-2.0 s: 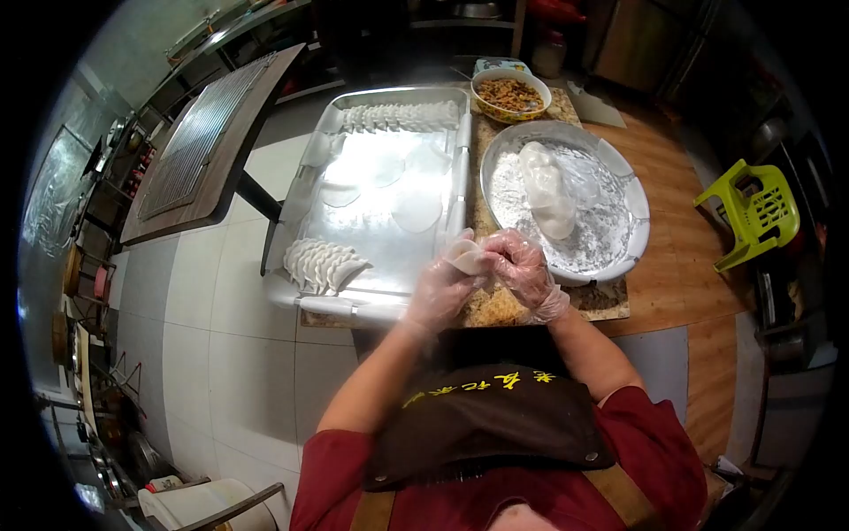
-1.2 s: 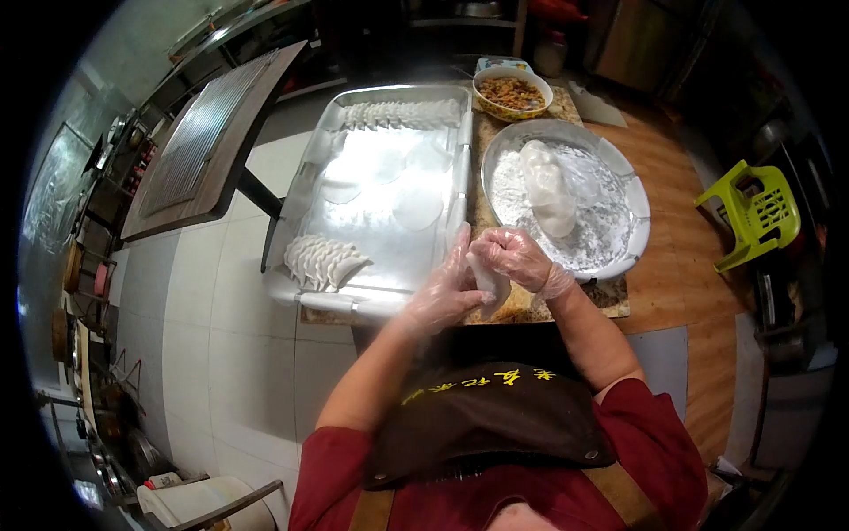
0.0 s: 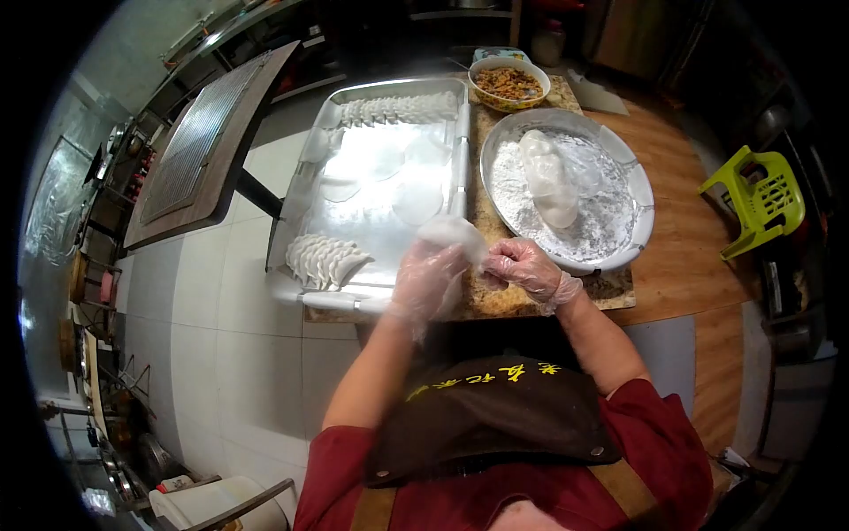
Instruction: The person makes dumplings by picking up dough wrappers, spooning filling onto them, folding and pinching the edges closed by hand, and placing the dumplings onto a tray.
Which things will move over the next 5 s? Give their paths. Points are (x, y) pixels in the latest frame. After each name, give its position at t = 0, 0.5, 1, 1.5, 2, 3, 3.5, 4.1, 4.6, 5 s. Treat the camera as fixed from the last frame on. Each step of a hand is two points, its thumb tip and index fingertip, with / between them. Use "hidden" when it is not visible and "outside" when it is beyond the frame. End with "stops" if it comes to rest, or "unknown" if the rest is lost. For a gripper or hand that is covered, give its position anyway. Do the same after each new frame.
white pleated dumpling: (456, 238) (457, 235) (459, 238) (465, 244) (472, 250) (482, 261) (483, 270) (487, 288) (483, 307) (483, 300)
left hand: (456, 248)/(453, 225) (458, 242)/(458, 227) (466, 252)/(467, 239) (470, 256)/(470, 240) (476, 263)/(476, 245) (466, 258)/(480, 248) (477, 266)/(485, 249) (482, 282)/(476, 238) (480, 302)/(477, 254) (479, 298)/(483, 251)
right hand: (485, 263)/(486, 269) (494, 250)/(486, 253) (486, 260)/(482, 254) (491, 252)/(486, 244) (494, 249)/(487, 244) (500, 242)/(493, 255) (498, 248)/(495, 257) (492, 253)/(487, 262) (487, 266)/(485, 271) (494, 262)/(477, 263)

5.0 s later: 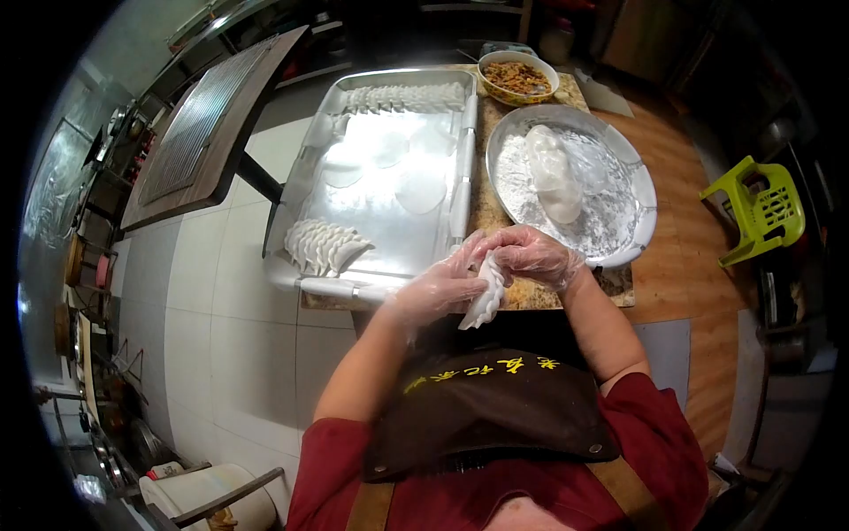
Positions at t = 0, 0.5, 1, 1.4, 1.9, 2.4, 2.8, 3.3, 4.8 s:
white pleated dumpling: (487, 291) (484, 297) (404, 231) (382, 242) (351, 265) (361, 247) stops
round dough wrapper: (421, 189) (421, 189) (421, 189) (421, 189) (421, 189) (421, 189) (418, 192) (395, 214) (491, 92)
left hand: (483, 289)/(487, 242) (480, 293)/(487, 241) (393, 229)/(395, 226) (375, 244)/(378, 237) (312, 290)/(303, 270) (306, 283)/(286, 266) (327, 262)/(309, 243) (337, 186)/(380, 180) (461, 69)/(495, 74)
right hand: (499, 253)/(481, 253) (484, 263)/(481, 269) (435, 269)/(444, 234) (415, 263)/(416, 243) (354, 273)/(344, 247) (404, 209)/(390, 194) (412, 172)/(419, 167) (393, 186)/(391, 185) (570, 71)/(566, 74)

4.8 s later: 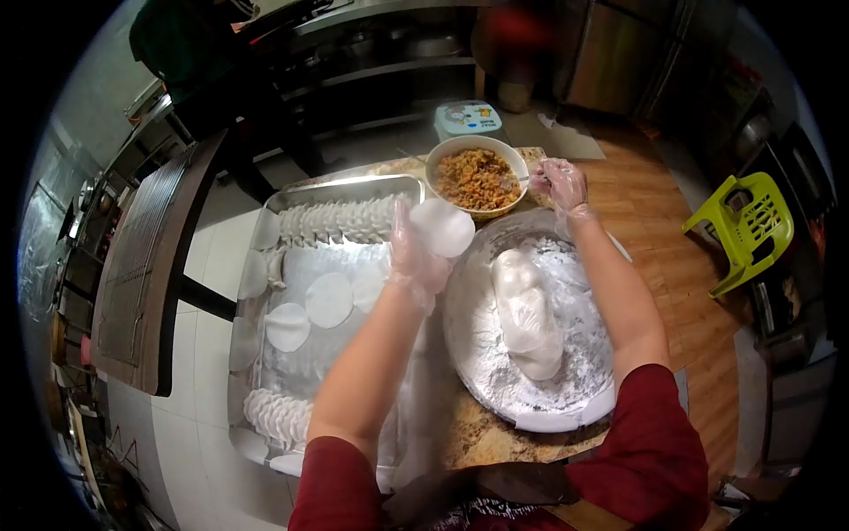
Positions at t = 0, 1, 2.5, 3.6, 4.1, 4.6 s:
round dough wrapper: (442, 228) (461, 203) (450, 266) (398, 457) (391, 466) (421, 482)
metal spoon: (519, 179) (516, 176) (523, 199) stops
left hand: (399, 201)/(445, 197) (417, 180)/(456, 176) (430, 228)/(444, 232) (348, 403)/(408, 374) (359, 412)/(409, 378) (371, 432)/(439, 417)
right hand: (544, 161)/(539, 166) (544, 169)/(538, 166) (498, 239)/(493, 226) (414, 441)/(407, 440) (399, 466)/(388, 462) (460, 428)/(455, 416)

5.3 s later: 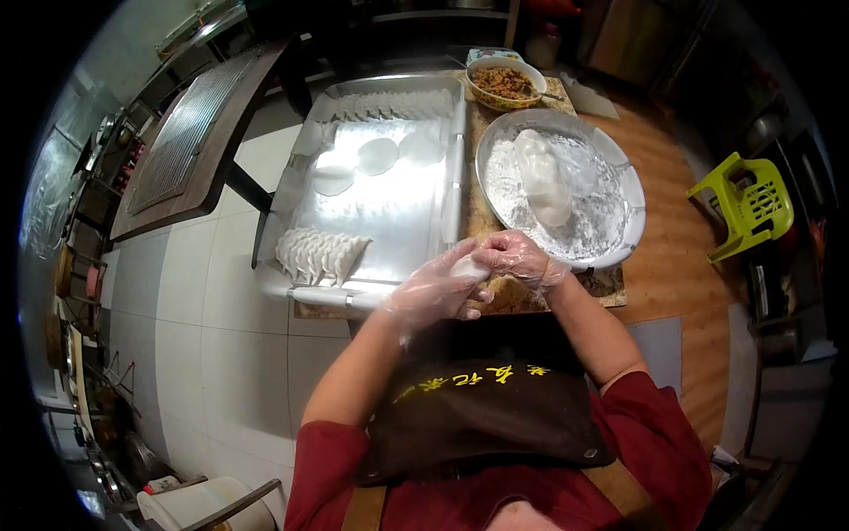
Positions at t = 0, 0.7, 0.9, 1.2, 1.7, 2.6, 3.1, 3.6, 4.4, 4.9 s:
round dough wrapper: (470, 268) (461, 248) (465, 218) (454, 236) (462, 238) (456, 244) (458, 228) (452, 222) (458, 222) (467, 229)
left hand: (471, 278)/(475, 246) (468, 266)/(459, 217) (470, 257)/(465, 218) (476, 256)/(468, 226) (482, 261)/(479, 229) (483, 276)/(480, 263) (473, 238)/(470, 227) (449, 226)/(453, 213) (462, 230)/(464, 214) (472, 238)/(473, 222)
right hand: (479, 252)/(480, 260) (475, 244)/(472, 241) (493, 213)/(488, 210) (478, 246)/(479, 229) (471, 240)/(474, 232) (472, 241)/(465, 235) (491, 244)/(487, 242) (485, 255)/(473, 247) (487, 255)/(481, 241) (494, 243)/(491, 237)

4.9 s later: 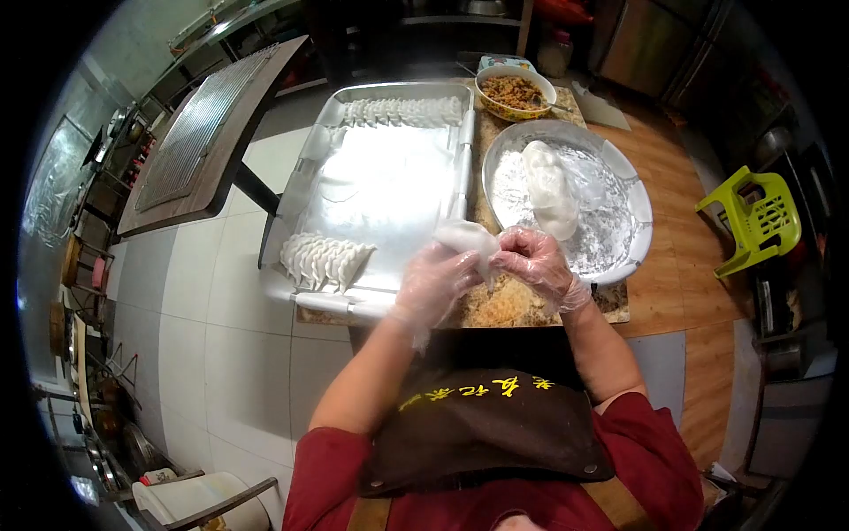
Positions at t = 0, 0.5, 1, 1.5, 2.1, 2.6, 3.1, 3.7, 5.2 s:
round dough wrapper: (470, 243) (476, 247) (481, 251) (485, 260) (489, 281) (493, 293) (488, 314) (476, 279) (368, 264)
left hand: (474, 252)/(476, 235) (479, 257)/(483, 242) (482, 265)/(487, 243) (486, 267)/(496, 252) (487, 274)/(498, 261) (494, 284)/(502, 264) (488, 300)/(476, 250) (469, 272)/(449, 240) (304, 302)/(289, 283)
right hand: (496, 258)/(493, 251) (509, 247)/(498, 243) (513, 239)/(496, 242) (498, 258)/(495, 256) (492, 260)/(490, 260) (493, 264)/(492, 269) (496, 269)/(484, 271) (487, 237)/(476, 230) (382, 246)/(379, 232)

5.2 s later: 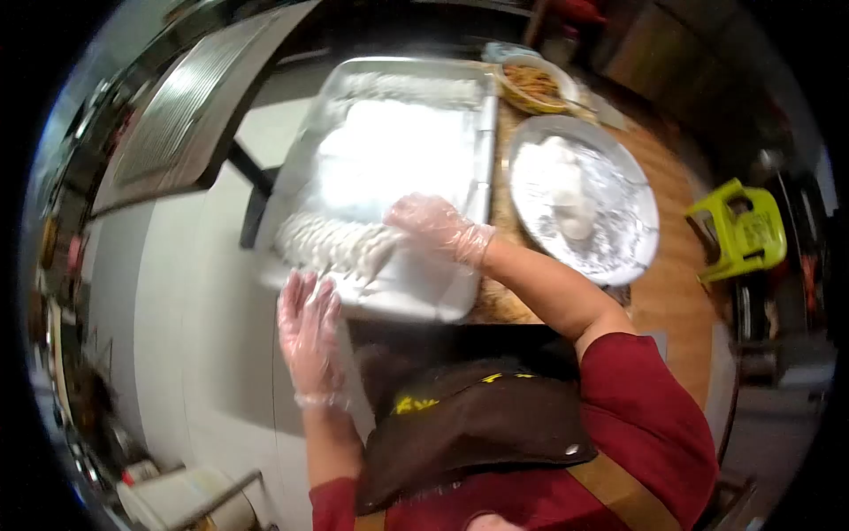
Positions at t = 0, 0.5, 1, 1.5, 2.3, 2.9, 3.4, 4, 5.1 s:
round dough wrapper: (629, 167) (629, 167) (629, 167) (628, 165) (568, 188) (508, 120) (516, 86) (526, 84) (525, 80)
left hand: (319, 298)/(297, 274) (413, 260)/(413, 239) (501, 252)/(501, 235) (515, 227)/(510, 215) (532, 140)/(567, 162) (483, 91)/(514, 97) (491, 55)/(524, 69) (501, 56)/(525, 68) (525, 72)/(525, 66)
right hand: (400, 233)/(396, 217) (669, 218)/(673, 222) (664, 186)/(642, 196) (637, 162)/(639, 156) (578, 159)/(565, 145) (582, 96)/(583, 99) (578, 109)/(581, 110) (579, 99)/(581, 103) (577, 100)/(578, 101)

